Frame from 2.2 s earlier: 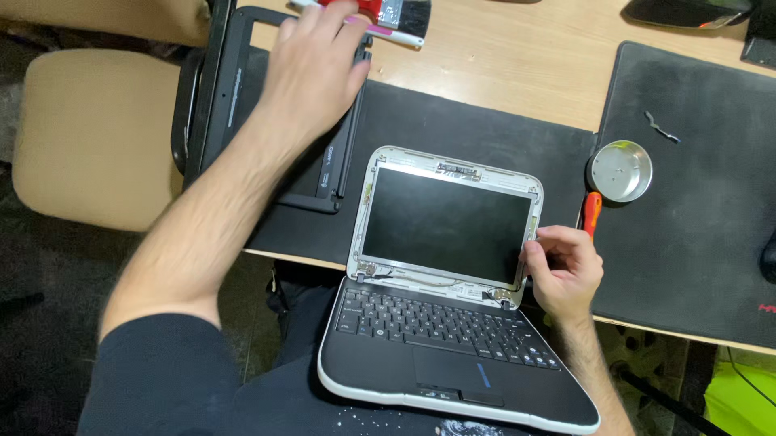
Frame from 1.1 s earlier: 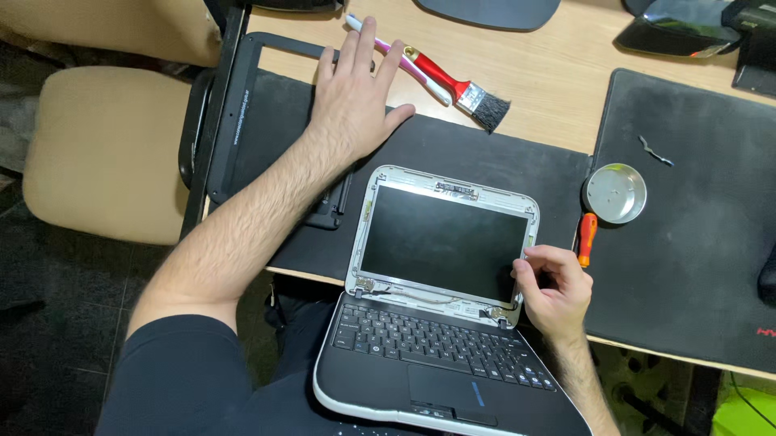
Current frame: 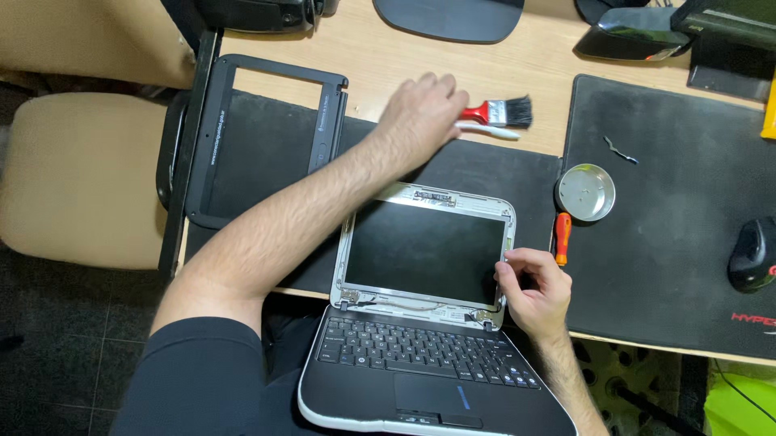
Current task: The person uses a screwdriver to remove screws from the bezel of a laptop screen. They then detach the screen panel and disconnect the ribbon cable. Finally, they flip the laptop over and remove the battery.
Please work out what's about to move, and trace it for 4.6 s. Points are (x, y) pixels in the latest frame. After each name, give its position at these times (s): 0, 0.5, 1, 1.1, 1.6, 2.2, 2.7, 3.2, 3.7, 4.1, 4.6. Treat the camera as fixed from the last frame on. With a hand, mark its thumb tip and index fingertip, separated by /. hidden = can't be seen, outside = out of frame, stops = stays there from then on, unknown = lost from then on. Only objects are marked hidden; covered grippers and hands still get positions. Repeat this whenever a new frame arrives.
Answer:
black laptop screen bezel: (268, 148) (268, 148) (266, 140) (268, 133) (268, 123) stops
orange-red screwdriver: (563, 239) (563, 239) (563, 239) (563, 239) (563, 239) (563, 239) (575, 208) (561, 211) (544, 212) (566, 197) (559, 203)
left hand: (457, 133)/(455, 105) (385, 188)/(391, 160) (267, 228)/(274, 225) (267, 218)/(273, 216) (259, 212)/(275, 210) (365, 213)/(363, 212) (433, 197)/(429, 190) (434, 201)/(428, 190) (430, 204)/(424, 192) stops
right hand: (501, 264)/(510, 256) (503, 262)/(507, 257) (501, 260)/(504, 255) (502, 259)/(505, 254) (500, 260)/(505, 255) (553, 251)/(581, 236) (553, 211)/(584, 194) (540, 212)/(569, 199) (532, 221)/(545, 199) (543, 202)/(556, 200) (535, 213)/(539, 207)

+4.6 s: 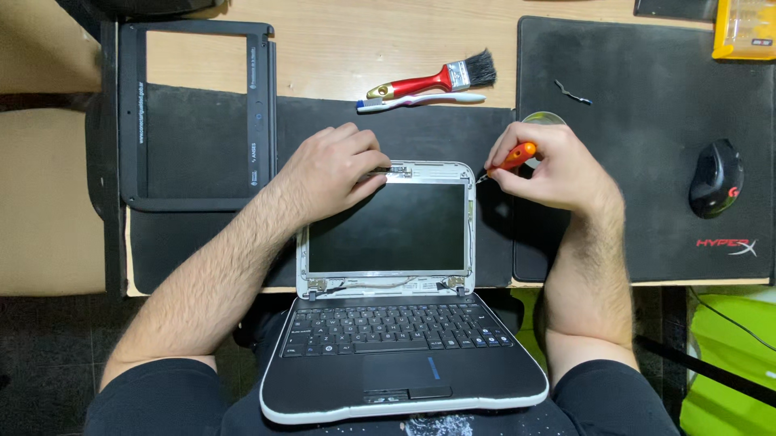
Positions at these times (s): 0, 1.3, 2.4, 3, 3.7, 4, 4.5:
orange-red screwdriver: (514, 159) (510, 165) (506, 168) (503, 170) (508, 177) (503, 163) (507, 173)
right hand: (492, 173)/(494, 165) (488, 179)/(492, 173) (513, 173)/(504, 158) (512, 174)/(498, 175) (512, 193)/(511, 157) (514, 159)/(497, 157) (507, 192)/(501, 162)

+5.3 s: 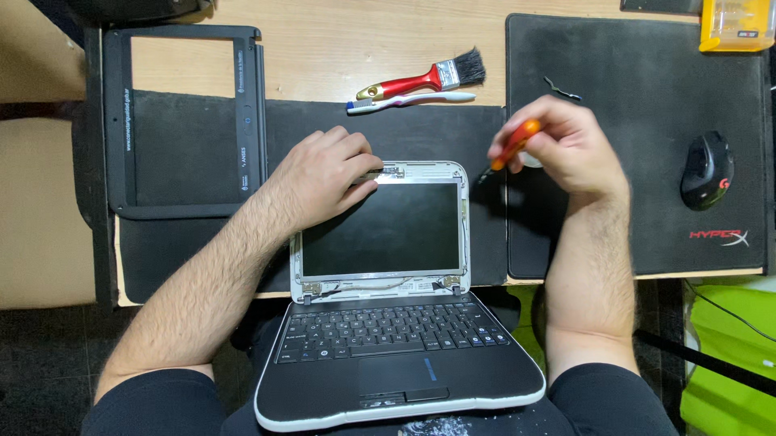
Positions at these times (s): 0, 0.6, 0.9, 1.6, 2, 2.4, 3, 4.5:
orange-red screwdriver: (513, 145) (577, 89) (591, 80) (300, 156) (299, 161) (283, 178) (285, 173) (284, 167)
left hand: (374, 181)/(372, 167) (373, 182)/(374, 166) (357, 162)/(356, 161) (291, 172)/(295, 168) (279, 164)/(284, 164) (295, 174)/(294, 162) (298, 170)/(287, 165) (293, 164)/(301, 162)
right hand: (524, 139)/(508, 128) (551, 102)/(559, 102) (563, 86)/(567, 94) (295, 174)/(281, 148) (295, 179)/(284, 154) (283, 169)/(258, 160) (282, 180)/(278, 167) (288, 159)/(271, 161)

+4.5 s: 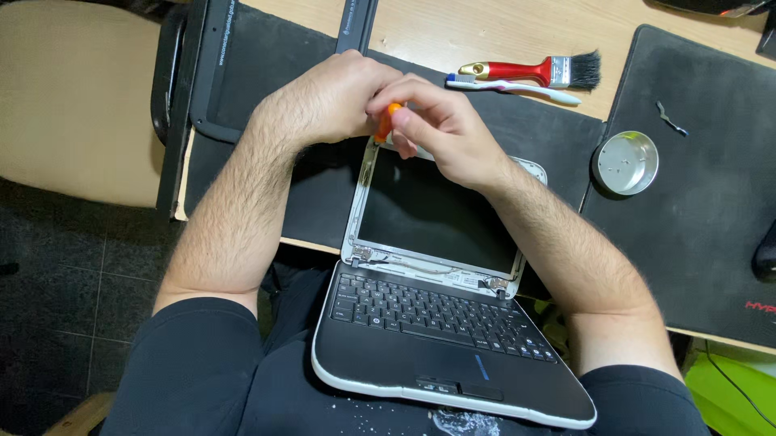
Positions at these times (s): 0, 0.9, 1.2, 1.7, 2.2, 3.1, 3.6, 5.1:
orange-red screwdriver: (387, 121) (398, 112) (402, 108) (479, 124) (704, 125) (369, 217) (356, 221) (356, 236)
left hand: (380, 121)/(388, 121) (378, 120)/(382, 118) (385, 120)/(386, 117) (392, 123)/(399, 118) (409, 113)/(408, 108) stops
right hand: (395, 114)/(373, 112) (382, 127)/(388, 103) (389, 114)/(389, 103) (461, 132)/(471, 113) (653, 127)/(674, 128) (351, 238)/(353, 229) (341, 242)/(345, 230) (349, 250)/(356, 230)

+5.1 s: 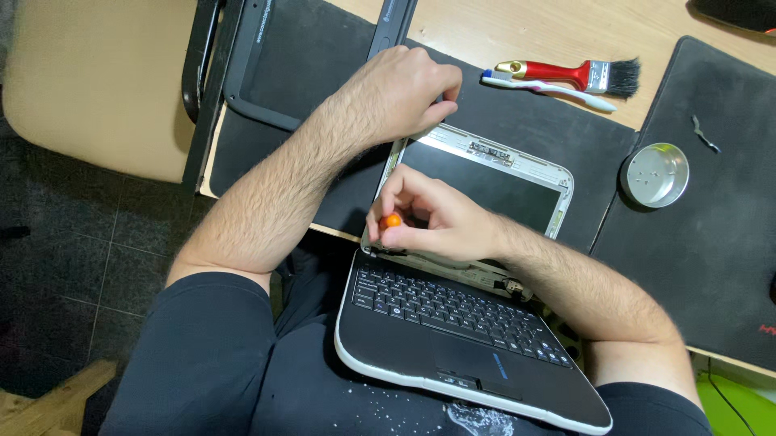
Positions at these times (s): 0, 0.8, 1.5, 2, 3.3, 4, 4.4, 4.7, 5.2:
orange-red screwdriver: (389, 223) (389, 218) (388, 222) (381, 210) (485, 187) (746, 159) (609, 273) (600, 283) (582, 302)
left hand: (450, 102)/(442, 100) (450, 102)/(442, 101) (451, 104)/(443, 102) (451, 103)/(441, 100) (450, 107)/(442, 104) (451, 108)/(439, 104) (457, 124)/(424, 117) stops
right hand: (382, 236)/(390, 216) (383, 229)/(391, 213) (383, 237)/(383, 221) (390, 202)/(360, 210) (466, 210)/(470, 183) (705, 148)/(714, 159) (581, 273)/(624, 261) (577, 277)/(615, 276) (599, 328)/(572, 290)

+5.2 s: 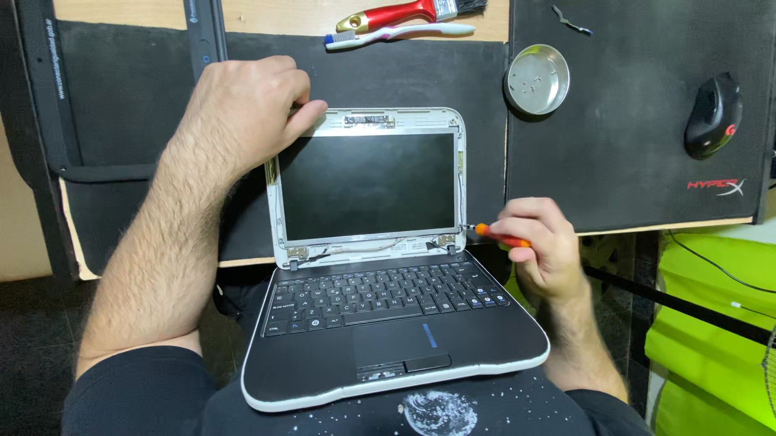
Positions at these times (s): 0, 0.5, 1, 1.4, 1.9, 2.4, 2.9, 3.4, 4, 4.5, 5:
orange-red screwdriver: (502, 236) (502, 237) (500, 230) (500, 229) (500, 233) (501, 226) (503, 221) (528, 201) (642, 74) (587, 96) (506, 141)
left hand: (320, 103)/(289, 107) (320, 104)/(289, 108) (319, 103)/(287, 109) (319, 103)/(285, 109) (320, 102)/(288, 109) (319, 103)/(288, 108) (319, 103)/(291, 107) (317, 102)/(287, 110) (323, 102)/(286, 109) (322, 113)/(296, 112) (330, 184)/(310, 139)
right hand: (521, 257)/(494, 226) (501, 246)/(529, 226) (520, 234)/(499, 231) (532, 227)/(493, 227) (518, 247)/(518, 227) (530, 230)/(494, 221) (493, 230)/(509, 210) (547, 202)/(538, 189) (605, 59)/(615, 60) (563, 98)/(553, 110) (486, 146)/(463, 117)

